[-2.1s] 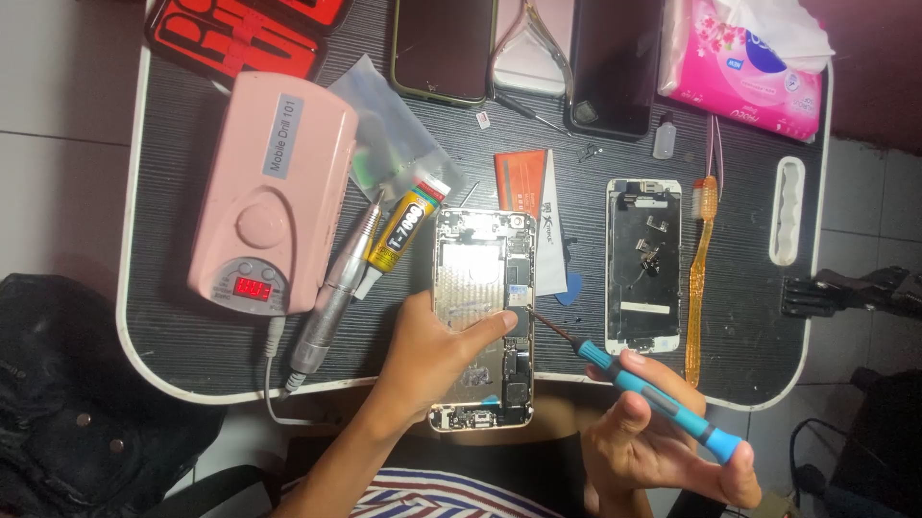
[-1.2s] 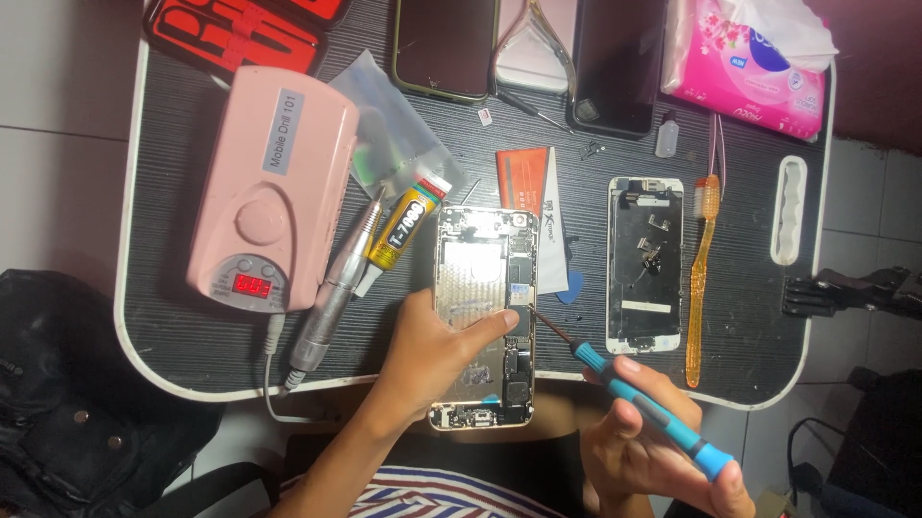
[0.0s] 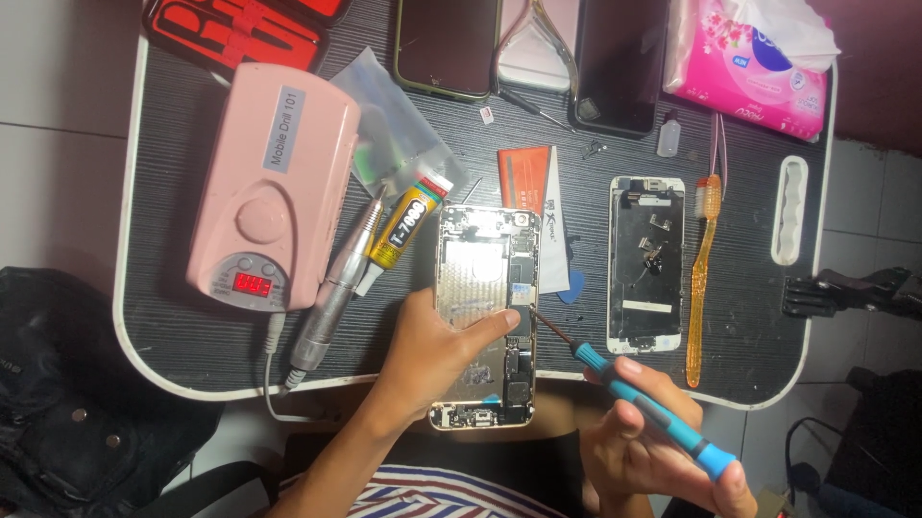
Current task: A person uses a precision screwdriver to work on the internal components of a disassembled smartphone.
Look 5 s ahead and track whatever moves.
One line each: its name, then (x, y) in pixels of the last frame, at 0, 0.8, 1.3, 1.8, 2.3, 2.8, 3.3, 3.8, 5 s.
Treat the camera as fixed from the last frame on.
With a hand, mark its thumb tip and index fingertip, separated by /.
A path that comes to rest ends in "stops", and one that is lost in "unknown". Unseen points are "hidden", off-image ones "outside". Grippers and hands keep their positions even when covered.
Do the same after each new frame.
blue precision screwdriver: (630, 390) (632, 390) (631, 390) (625, 399) (617, 405) (609, 408) (612, 413) (615, 406) (628, 396)
right hand: (632, 414)/(727, 452) (635, 412)/(734, 453) (636, 414)/(732, 457) (625, 421)/(718, 474) (611, 425)/(708, 502) (600, 425)/(621, 395) (598, 427)/(608, 393) (613, 427)/(706, 506) (633, 422)/(723, 471)

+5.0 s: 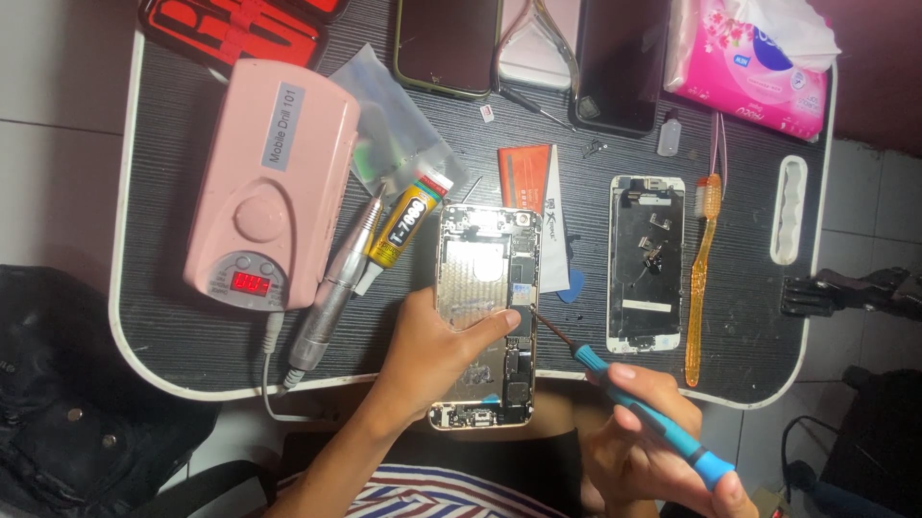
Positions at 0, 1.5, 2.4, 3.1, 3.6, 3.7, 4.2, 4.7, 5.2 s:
blue precision screwdriver: (630, 394) (688, 362) (723, 382) (706, 378) (688, 387) (702, 385) (726, 382) (712, 365) (737, 376)
left hand: (517, 314)/(509, 290) (521, 327)/(506, 299) (520, 335)/(505, 300) (523, 333)/(510, 307) (524, 333)/(511, 305) (526, 341)/(515, 306) (524, 336)/(512, 316) (523, 336)/(511, 306) (527, 333)/(517, 308)
right hand: (634, 421)/(725, 470) (686, 388)/(756, 389) (667, 427)/(746, 419) (651, 376)/(767, 418) (594, 384)/(721, 445) (591, 376)/(731, 418) (596, 391)/(770, 437) (619, 343)/(797, 398) (712, 376)/(826, 422)

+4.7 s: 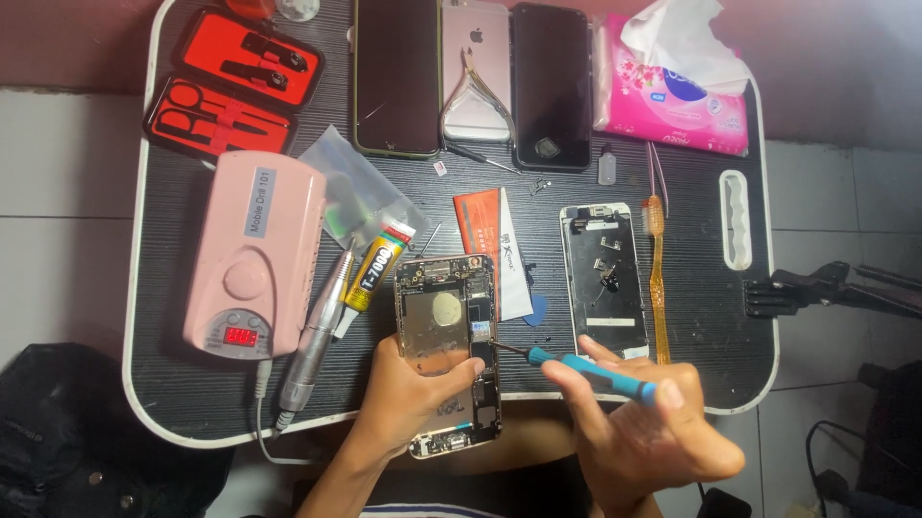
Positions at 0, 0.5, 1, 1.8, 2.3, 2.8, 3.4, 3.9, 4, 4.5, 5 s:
blue precision screwdriver: (573, 366) (601, 372) (662, 313) (574, 265) (557, 261) stops
tiny metal bracket: (540, 186) (540, 186) (540, 186) (540, 186) (540, 186) (540, 186) (540, 186) (540, 186) (540, 186) (541, 183) (506, 248)
left hand: (482, 363)/(473, 337) (483, 360)/(477, 338) (479, 355)/(473, 326) (454, 346)/(452, 327) (453, 346)/(451, 325) (449, 344)/(449, 327) (450, 341)/(446, 324) (455, 346)/(452, 334) (458, 348)/(456, 334) (463, 347)/(464, 330) (426, 325)/(398, 297)
right hand: (551, 359)/(673, 389) (625, 380)/(721, 410) (639, 352)/(642, 348) (556, 321)/(553, 293) (666, 287)/(646, 268) (609, 285)/(617, 261) (544, 288)/(558, 245) (591, 231)/(583, 203) (584, 201)/(570, 178) (533, 188)/(555, 184) (513, 261)/(511, 242)

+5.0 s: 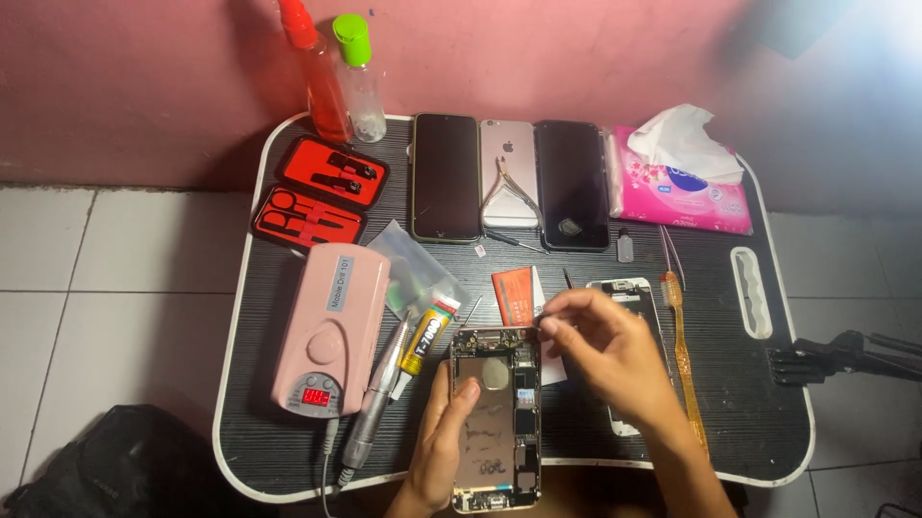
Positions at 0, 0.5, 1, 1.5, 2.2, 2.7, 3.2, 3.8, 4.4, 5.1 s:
tiny metal bracket: (539, 319) (529, 354) (505, 340) (479, 346) stops
left hand: (471, 388)/(442, 363) (477, 363)/(465, 310) (484, 359)/(486, 337) (474, 362)/(490, 332) (475, 357)/(500, 349) (473, 356)/(499, 345) (470, 364)/(501, 350) (469, 361)/(499, 336) (470, 358)/(491, 340) (468, 360)/(491, 345)
right hand: (546, 331)/(543, 315) (539, 366)/(537, 357) (517, 345)/(512, 339) (489, 356)/(487, 347) (490, 352)/(487, 346) (487, 355)/(488, 344) (485, 357)/(487, 348) (490, 360)/(479, 352) (494, 358)/(487, 348) (494, 354)/(490, 346)

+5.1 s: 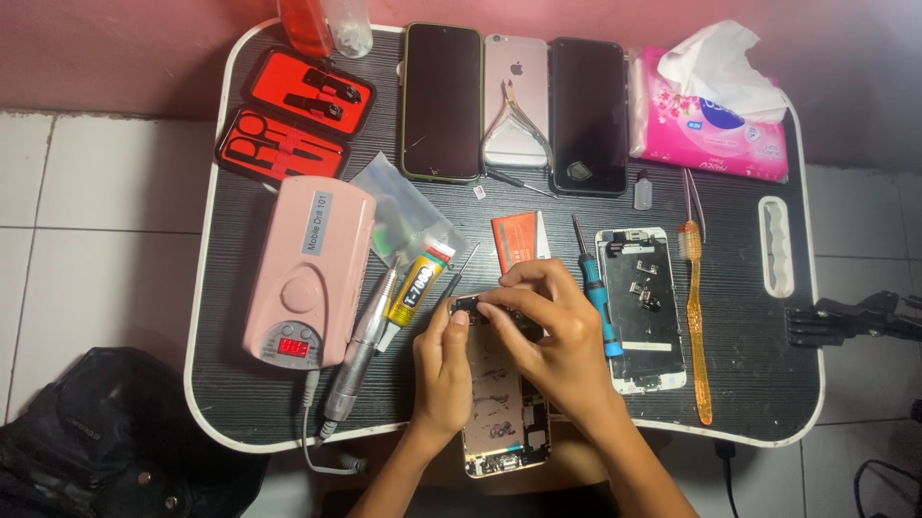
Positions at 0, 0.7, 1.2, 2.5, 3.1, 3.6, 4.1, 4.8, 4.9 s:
blue precision screwdriver: (595, 288) (595, 288) (595, 288) (671, 307) (773, 392) (757, 382) (808, 386) (801, 377) (805, 378)
left hand: (459, 311)/(485, 296) (462, 312)/(485, 291) (460, 313)/(487, 308) (465, 306)/(460, 345) (466, 308)/(471, 341) (467, 308)/(472, 341) (469, 306)/(450, 349) stops
right hand: (487, 305)/(484, 296) (484, 298)/(482, 289) (480, 298)/(481, 293) (701, 329)/(710, 314) (831, 404)/(838, 412) (811, 393)/(821, 403) (889, 411)/(881, 407) (903, 401)/(897, 392) (907, 403)/(904, 393)

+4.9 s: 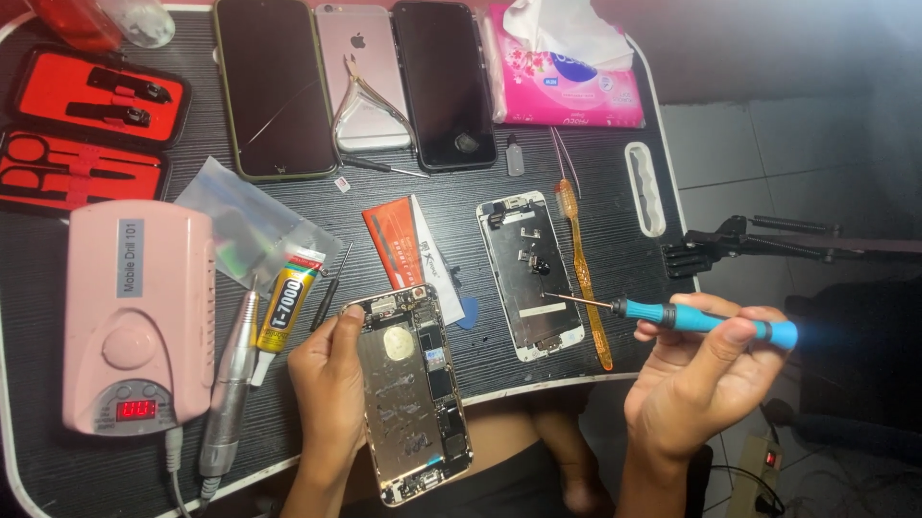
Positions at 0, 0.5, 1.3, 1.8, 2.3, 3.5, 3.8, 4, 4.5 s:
blue precision screwdriver: (668, 315) (675, 320) (475, 305) (465, 303) stops
right hand: (745, 323)/(746, 311) (756, 324)/(756, 313) (518, 299)/(533, 292) (507, 298)/(520, 291) (506, 299)/(519, 292) (503, 291)/(516, 284) stops

